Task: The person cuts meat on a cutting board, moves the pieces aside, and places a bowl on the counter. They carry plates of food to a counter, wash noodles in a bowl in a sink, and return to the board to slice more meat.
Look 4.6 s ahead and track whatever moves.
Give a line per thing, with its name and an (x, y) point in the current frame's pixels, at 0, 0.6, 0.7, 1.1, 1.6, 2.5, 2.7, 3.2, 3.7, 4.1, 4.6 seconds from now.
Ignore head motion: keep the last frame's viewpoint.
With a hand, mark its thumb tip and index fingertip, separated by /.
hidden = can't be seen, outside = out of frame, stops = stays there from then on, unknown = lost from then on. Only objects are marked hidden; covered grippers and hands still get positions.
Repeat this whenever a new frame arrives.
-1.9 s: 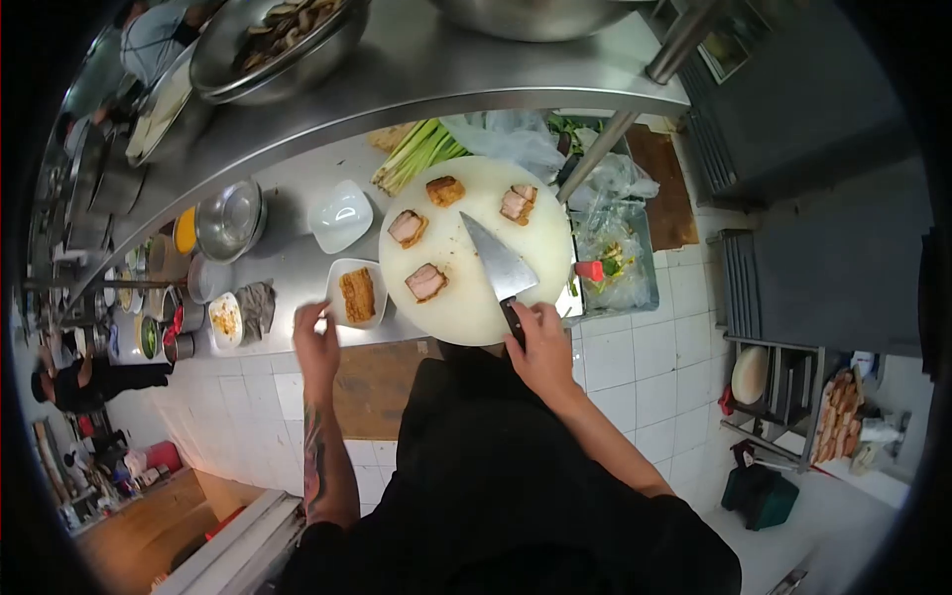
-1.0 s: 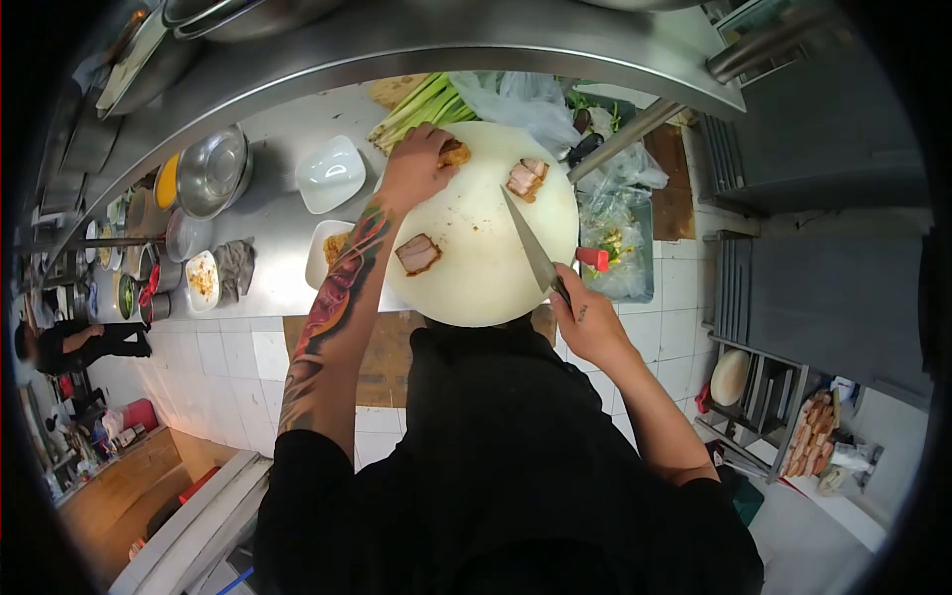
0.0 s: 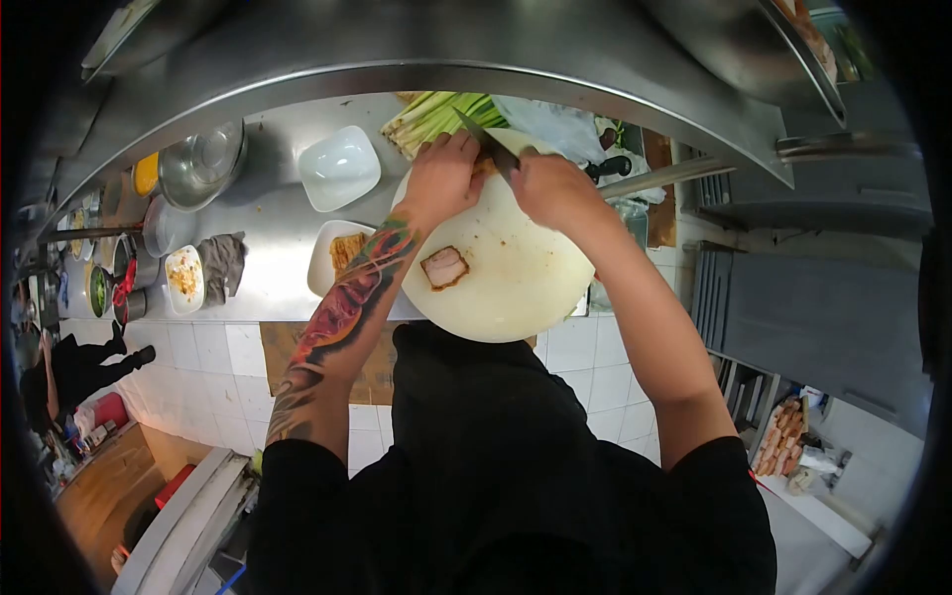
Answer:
kitchen knife with dark handle: (492, 147) (520, 157) (523, 183) (524, 197) (498, 161) (516, 199) (515, 199) (514, 199) (477, 156) (497, 229) (484, 221)
left hand: (477, 171)/(474, 148) (478, 175)/(467, 144) (477, 175)/(464, 144) (476, 173)/(468, 149) (476, 175)/(468, 149) (469, 175)/(463, 149) (469, 174)/(464, 151) (470, 175)/(463, 156) (470, 175)/(464, 156) (428, 209)/(410, 167) (438, 220)/(431, 190)
right hand: (523, 170)/(534, 169) (548, 189)/(562, 187) (555, 209)/(569, 205) (556, 222)/(570, 212) (522, 175)/(538, 181) (544, 228)/(559, 220) (547, 226)/(559, 217) (544, 222)/(557, 218) (500, 186)/(514, 185) (528, 259)/(540, 248) (518, 254)/(528, 244)

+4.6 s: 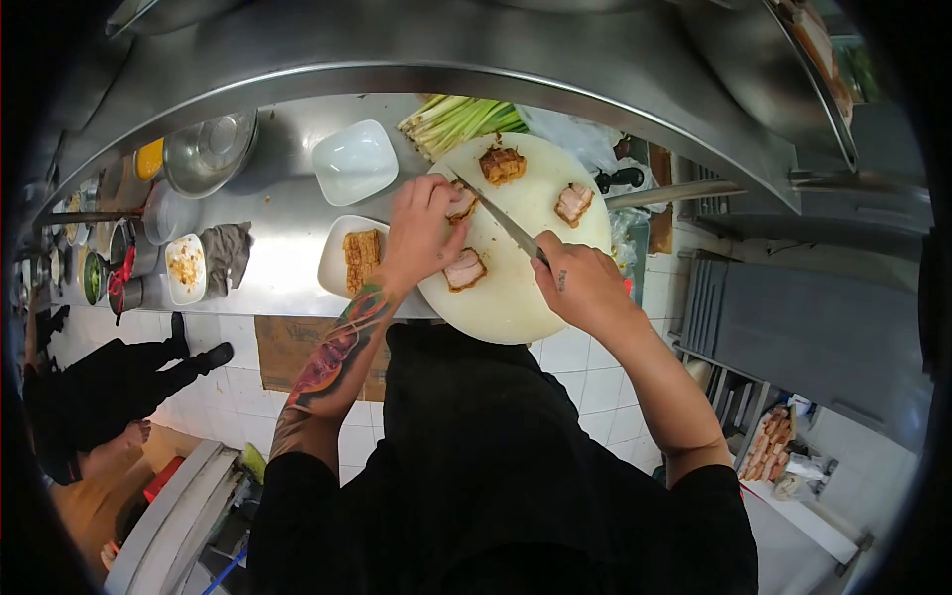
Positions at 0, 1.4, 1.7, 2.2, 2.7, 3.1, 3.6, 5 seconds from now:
kitchen knife with dark handle: (509, 226) (499, 230) (494, 224) (482, 191) (487, 232) (467, 218) (543, 273) (500, 275)
left hand: (459, 221)/(455, 191) (452, 222)/(451, 206) (453, 220)/(451, 208) (450, 226)/(445, 209) (449, 223)/(448, 211) (449, 222)/(446, 211) (456, 288)/(449, 257) (464, 292)/(462, 279)
right hand: (541, 260)/(551, 251) (533, 256)/(545, 251) (530, 251)/(538, 244) (513, 228)/(529, 224) (512, 256)/(525, 251) (496, 238)/(503, 233) (566, 308)/(576, 306) (535, 306)/(545, 301)

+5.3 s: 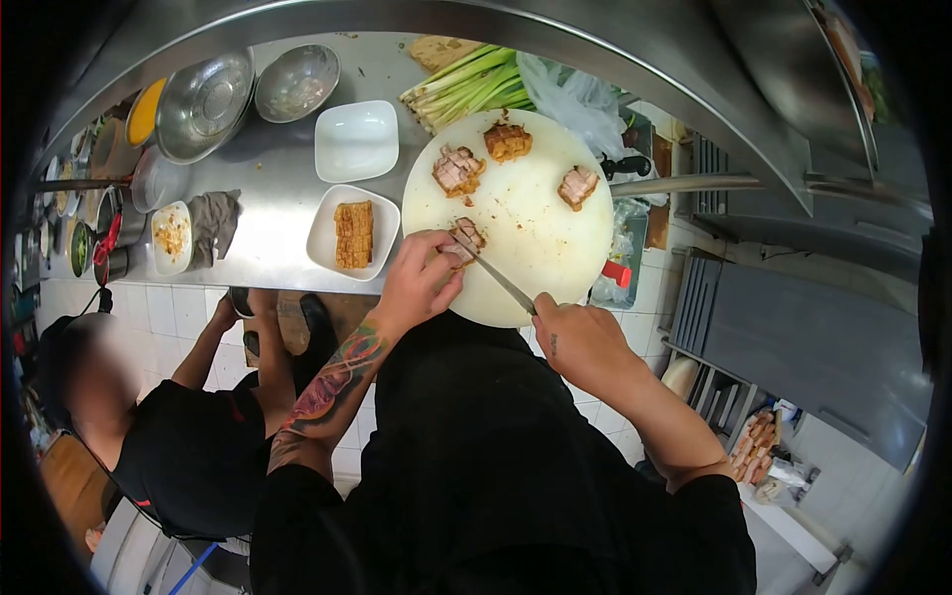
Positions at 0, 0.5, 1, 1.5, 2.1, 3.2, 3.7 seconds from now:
kitchen knife with dark handle: (503, 281) (449, 226) (487, 284) (502, 253) (607, 266) stops
left hand: (455, 268)/(457, 257) (456, 268)/(456, 259) (451, 272)/(452, 264) (450, 276)/(449, 264) (444, 278)/(439, 247) (474, 265)/(457, 206) (492, 245)/(478, 185)
right hand: (542, 319)/(552, 314) (491, 261)/(499, 254) (529, 323)/(538, 319) (540, 294)/(540, 278) (561, 297)/(593, 273) (487, 249)/(468, 215) (533, 207)/(520, 162)

